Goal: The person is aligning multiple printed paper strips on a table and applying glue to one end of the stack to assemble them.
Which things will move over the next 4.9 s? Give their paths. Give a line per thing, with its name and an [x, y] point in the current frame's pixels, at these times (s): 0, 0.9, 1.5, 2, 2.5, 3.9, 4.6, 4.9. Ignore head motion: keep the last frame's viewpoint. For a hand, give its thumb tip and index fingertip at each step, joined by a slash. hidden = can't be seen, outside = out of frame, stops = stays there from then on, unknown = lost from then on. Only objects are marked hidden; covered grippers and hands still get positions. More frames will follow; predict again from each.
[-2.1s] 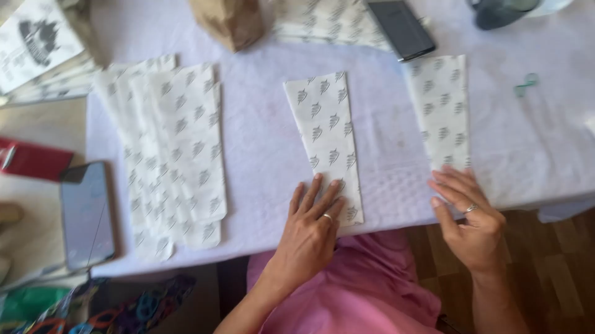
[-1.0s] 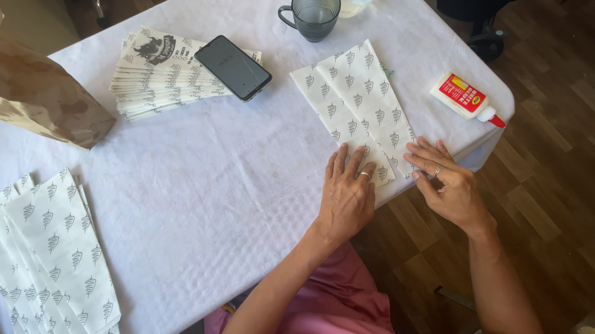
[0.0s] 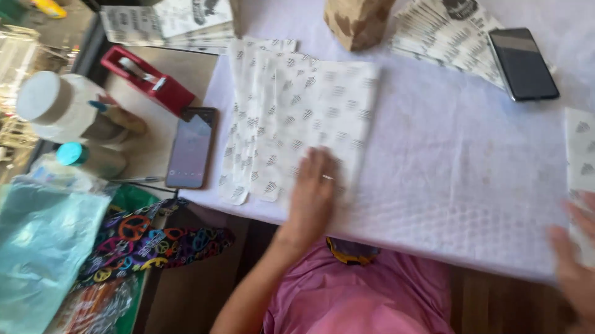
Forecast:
printed paper strip: [349, 125] [446, 163] [445, 162] [459, 163] [558, 179] [564, 186] stops
printed paper strip: [299, 121] [373, 156] [373, 156] [373, 156] [373, 156] [436, 163] [433, 163] [439, 161]
left hand: [321, 184]/[331, 157] [429, 249]/[427, 240] [437, 241]/[432, 233] [435, 244]/[451, 228] [522, 261]/[546, 245] [420, 249]/[423, 240] [420, 239]/[424, 234] [424, 240]/[442, 227]
right hand: [554, 229]/[569, 205] [436, 251]/[441, 238] [435, 243]/[444, 245] [524, 256]/[527, 239] [587, 274]/outside [433, 251]/[435, 243] [435, 242]/[435, 239] [507, 252]/[509, 238]

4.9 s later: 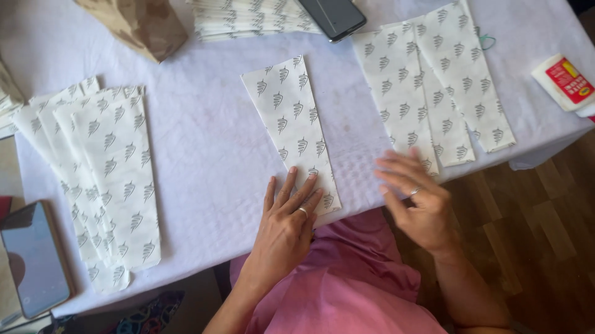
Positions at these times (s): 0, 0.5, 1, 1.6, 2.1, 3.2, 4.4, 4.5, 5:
printed paper strip: [293, 130] [350, 107] [356, 106] [362, 108] stops
printed paper strip: hidden hidden hidden hidden [220, 146] [284, 139] [311, 121] [313, 118] [326, 116]
printed paper strip: hidden hidden hidden hidden [166, 139] [212, 149] stops
left hand: [313, 213]/[322, 191] [369, 185]/[377, 166] [372, 184]/[381, 168] [339, 186]/[342, 165] [223, 213]/[216, 169] [314, 223]/[310, 217] [331, 199]/[340, 183] [334, 196]/[342, 179] [337, 194]/[346, 178]
right hand: [378, 185]/[371, 175] [411, 174]/[411, 156] [469, 151]/[484, 130] [483, 147]/[498, 131] [426, 152]/[436, 127] [316, 222]/[315, 214] [382, 181]/[377, 167] [381, 184]/[377, 169] [387, 184]/[380, 171]

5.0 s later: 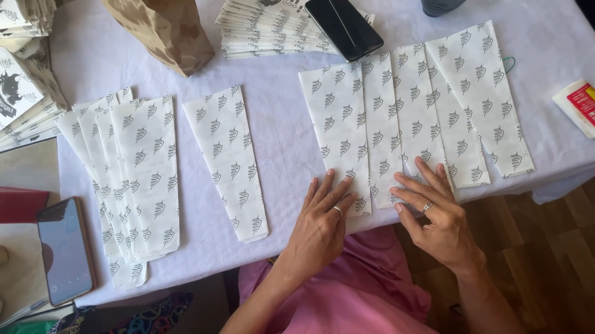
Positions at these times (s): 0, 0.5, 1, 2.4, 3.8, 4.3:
printed paper strip: [230, 160] [230, 160] [292, 144] [295, 144] [301, 145] [301, 145]
printed paper strip: hidden hidden [146, 172] [146, 172] [257, 146] [252, 154]
left hand: [345, 211]/[355, 195] [325, 218]/[332, 202] [309, 204]/[315, 178] [314, 217]/[311, 218] [277, 208]/[280, 180] [278, 234]/[276, 222]
right hand: [395, 203]/[389, 190] [400, 203]/[395, 190] [351, 216]/[345, 202] [319, 216]/[323, 216] [324, 219]/[311, 213] [283, 233]/[282, 225]

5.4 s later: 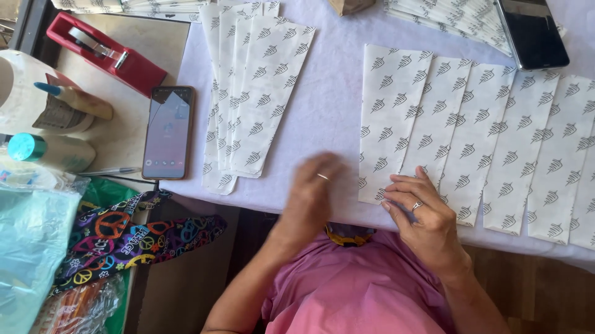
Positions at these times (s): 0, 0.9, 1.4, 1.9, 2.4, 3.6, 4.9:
printed paper strip: [270, 93] [349, 113] [346, 113] [346, 113] [346, 114] [357, 114] [357, 114]
printed paper strip: hidden [261, 96] [261, 96] [261, 96] [261, 96] [314, 106] [304, 112]
stack of printed paper strips: [246, 93] [246, 93] [246, 93] [246, 93] [246, 93] [246, 93] [227, 75]
left hand: [325, 178]/[343, 167] [342, 173]/[365, 161] [334, 200]/[334, 187] [333, 188]/[333, 185] [318, 183]/[334, 178] [297, 192]/[300, 180] [253, 141]/[246, 123]
right hand: [382, 201]/[384, 195] [386, 203]/[377, 190] [340, 198]/[343, 192] [340, 191]/[345, 192] [342, 190]/[344, 188] [304, 194]/[306, 185] [310, 187]/[308, 180]

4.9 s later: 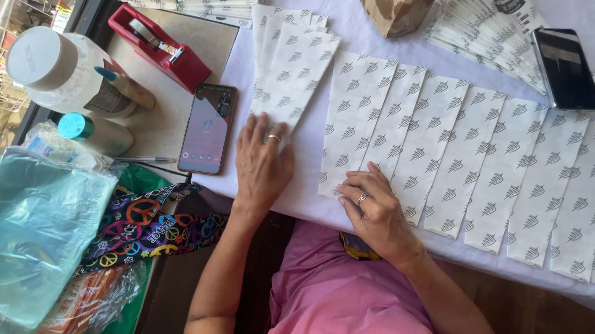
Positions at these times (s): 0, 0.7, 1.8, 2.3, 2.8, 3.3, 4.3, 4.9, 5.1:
printed paper strip: [293, 88] [336, 105] [323, 108] [323, 110] [325, 109] [326, 108] [328, 113] stops
left hand: [288, 145]/[284, 127] [330, 170]/[324, 154] [297, 189]/[304, 175] [289, 182]/[294, 179] [295, 177]/[296, 177] [290, 175]/[298, 172] [502, 204]/[528, 203] outside outside
right hand: [340, 195]/[340, 188] [339, 196]/[338, 187] [305, 191]/[308, 183] [305, 190]/[309, 187] [303, 183]/[310, 184] [306, 185]/[311, 181] outside outside outside

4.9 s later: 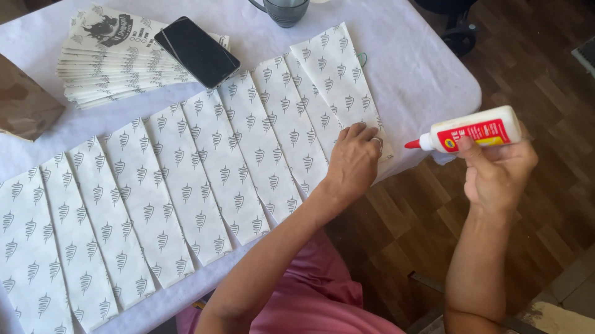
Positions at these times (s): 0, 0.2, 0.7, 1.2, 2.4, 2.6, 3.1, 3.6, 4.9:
white glue bottle with red cap: [472, 133] [452, 146] [444, 143] [462, 144] [456, 143] [464, 148] [419, 158] [413, 160] [382, 174]
left hand: [361, 151]/[368, 159] [377, 165]/[371, 157] [376, 178]/[373, 151] [379, 165]/[372, 155] [352, 157]/[369, 158] [350, 155]/[370, 138] [348, 187]/[343, 171] [351, 185]/[343, 170] [322, 208]/[315, 192]
right hand: [462, 137]/[483, 127] [440, 151]/[466, 143] [431, 148]/[458, 142] [453, 147]/[479, 137] [449, 144]/[469, 133] [461, 149]/[469, 143] [411, 164]/[432, 153] [402, 164]/[425, 146] [375, 181]/[393, 165]

